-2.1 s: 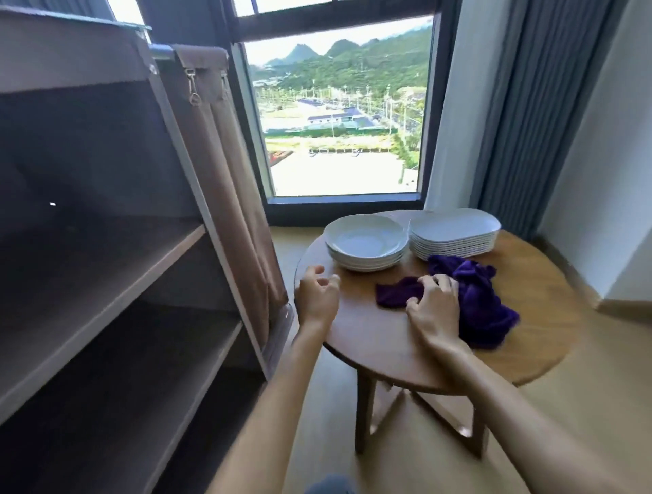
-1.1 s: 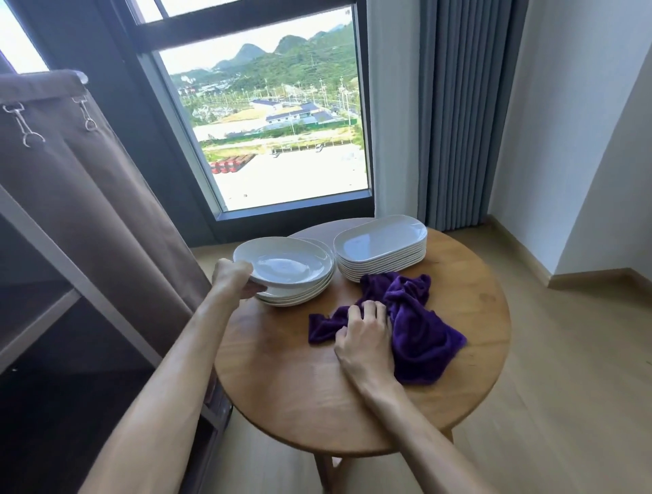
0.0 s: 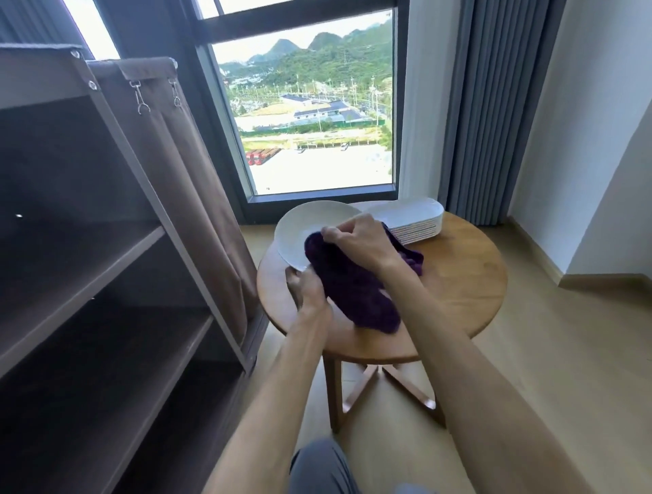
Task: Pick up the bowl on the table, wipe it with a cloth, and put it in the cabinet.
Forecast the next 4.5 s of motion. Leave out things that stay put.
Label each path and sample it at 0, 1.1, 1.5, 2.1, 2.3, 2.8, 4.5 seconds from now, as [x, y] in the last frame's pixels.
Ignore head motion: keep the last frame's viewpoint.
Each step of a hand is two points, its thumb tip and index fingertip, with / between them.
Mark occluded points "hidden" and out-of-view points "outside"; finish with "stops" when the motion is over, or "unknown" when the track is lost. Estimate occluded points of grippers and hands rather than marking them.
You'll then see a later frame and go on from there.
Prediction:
round white shallow bowl: [311, 230] [331, 247] [320, 231] [304, 251] [323, 272] [340, 285] [324, 234]
purple cloth: [354, 282] [371, 273] [362, 261] [361, 257] [377, 232] [316, 231] [365, 307]
left hand: [321, 264]/[308, 253] [312, 265]/[316, 245] [328, 266]/[302, 240] [310, 292]/[304, 255] [315, 287]/[310, 252] [296, 246]/[313, 238] [316, 242]/[294, 221]
right hand: [326, 228]/[344, 251] [355, 282]/[360, 273] [345, 265]/[344, 266] [351, 260]/[359, 254] [356, 248]/[378, 222] [306, 247]/[312, 223] [340, 285]/[352, 284]

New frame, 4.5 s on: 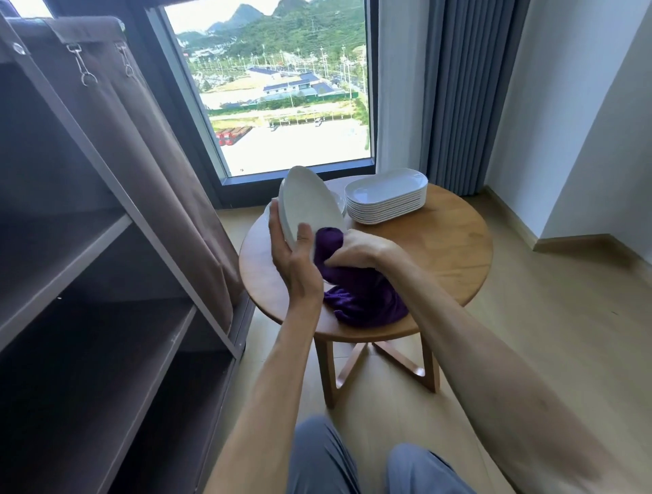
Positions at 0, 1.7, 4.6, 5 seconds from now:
round white shallow bowl: [310, 212] [339, 241] [333, 221] [309, 222]
purple cloth: [354, 285] [378, 234] [382, 225] [344, 253]
left hand: [301, 221]/[275, 199] [360, 239]/[354, 235] [296, 208]/[323, 229] [293, 212]/[315, 210]
right hand: [329, 264]/[341, 262] [373, 164]/[370, 181] [374, 191]/[382, 212] [325, 235]/[346, 247]

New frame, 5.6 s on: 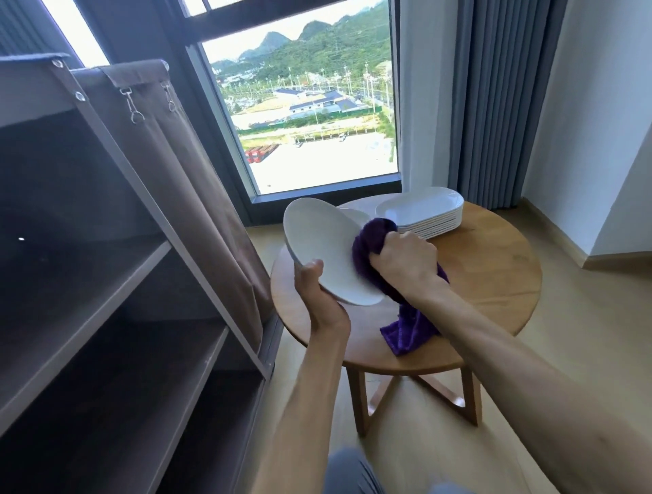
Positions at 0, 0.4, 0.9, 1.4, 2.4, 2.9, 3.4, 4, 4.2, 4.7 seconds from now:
round white shallow bowl: [330, 251] [327, 244] [292, 263] [98, 290] outside outside outside outside outside hidden
purple cloth: [395, 285] [368, 292] [411, 312] [408, 289] stops
left hand: [323, 259]/[322, 236] [321, 260]/[336, 247] [253, 270]/[277, 244] [84, 310]/[7, 295] unknown
right hand: [374, 244]/[388, 254] [334, 269]/[346, 280] [368, 238]/[390, 236] [193, 256]/[185, 256] outside outside outside [311, 275]/[306, 276] [382, 297]/[397, 278] [426, 291]/[434, 269]

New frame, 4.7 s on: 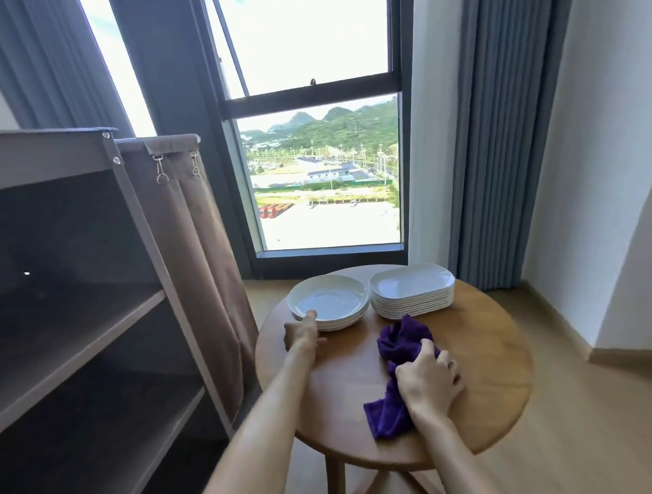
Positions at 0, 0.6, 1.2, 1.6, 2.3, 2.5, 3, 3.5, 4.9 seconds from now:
round white shallow bowl: [327, 297] [327, 297] [326, 300] [320, 301] [310, 319] [306, 317] [321, 309] [314, 305] hidden
purple cloth: [400, 372] [400, 372] [400, 372] [398, 354] [355, 346] [348, 335] [370, 336] [354, 351] [381, 354]
left hand: [312, 313]/[306, 322] [311, 311]/[304, 323] [310, 308]/[302, 305] [302, 324]/[305, 307] [312, 361]/[300, 339] [319, 363]/[300, 337] [298, 355]/[297, 310] [301, 335]/[277, 311] unknown
right hand: [412, 371]/[422, 348] [406, 338]/[409, 331] [403, 332]/[407, 328] [408, 329]/[417, 325] [339, 303]/[351, 297] [331, 343]/[366, 304] [360, 329]/[365, 315] [324, 336]/[325, 336] [368, 332]/[376, 331]

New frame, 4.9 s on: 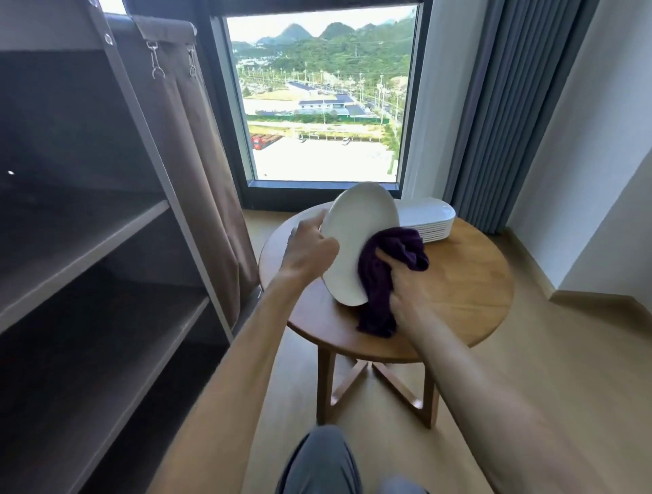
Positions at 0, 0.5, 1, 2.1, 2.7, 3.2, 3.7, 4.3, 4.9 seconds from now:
round white shallow bowl: hidden [359, 228] [345, 245] [363, 270] [369, 279] [347, 243] [331, 238] [360, 235] [324, 226]
purple cloth: [385, 273] [384, 273] [386, 270] [401, 260] [356, 231] [366, 252] [377, 274] [348, 274] [371, 295]
right hand: [375, 252]/[384, 251] [372, 253]/[371, 251] [369, 254]/[370, 248] [386, 258]/[395, 247] [334, 249]/[335, 224] [312, 248]/[319, 238] [358, 242]/[369, 240] [320, 231]/[333, 240] [340, 264]/[353, 264]

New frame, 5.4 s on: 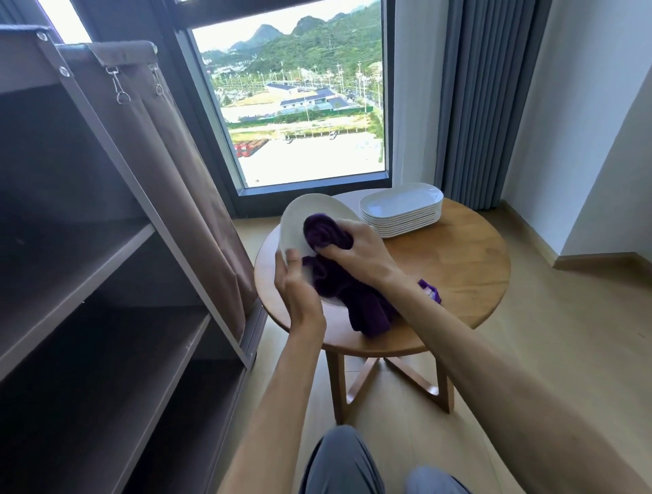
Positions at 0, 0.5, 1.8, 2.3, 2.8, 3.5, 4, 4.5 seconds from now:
round white shallow bowl: [314, 236] [304, 235] [358, 252] [353, 241] [350, 216] [339, 250] [359, 270] [330, 219]
purple cloth: [348, 277] [350, 257] [399, 253] [415, 279] [398, 282] [376, 275] [409, 276] [398, 288]
left hand: [293, 248]/[294, 238] [309, 265]/[293, 243] [361, 243]/[358, 244] [321, 232]/[326, 222] [321, 211]/[325, 198] [317, 222]/[341, 236] [332, 249]/[347, 271] [299, 207]/[320, 233]
right hand: [319, 248]/[326, 246] [338, 250]/[384, 244] [394, 173]/[369, 187] [403, 200]/[387, 218] [424, 235]/[417, 230] [342, 205]/[328, 204] [377, 199]/[365, 199] [385, 239]/[379, 248]

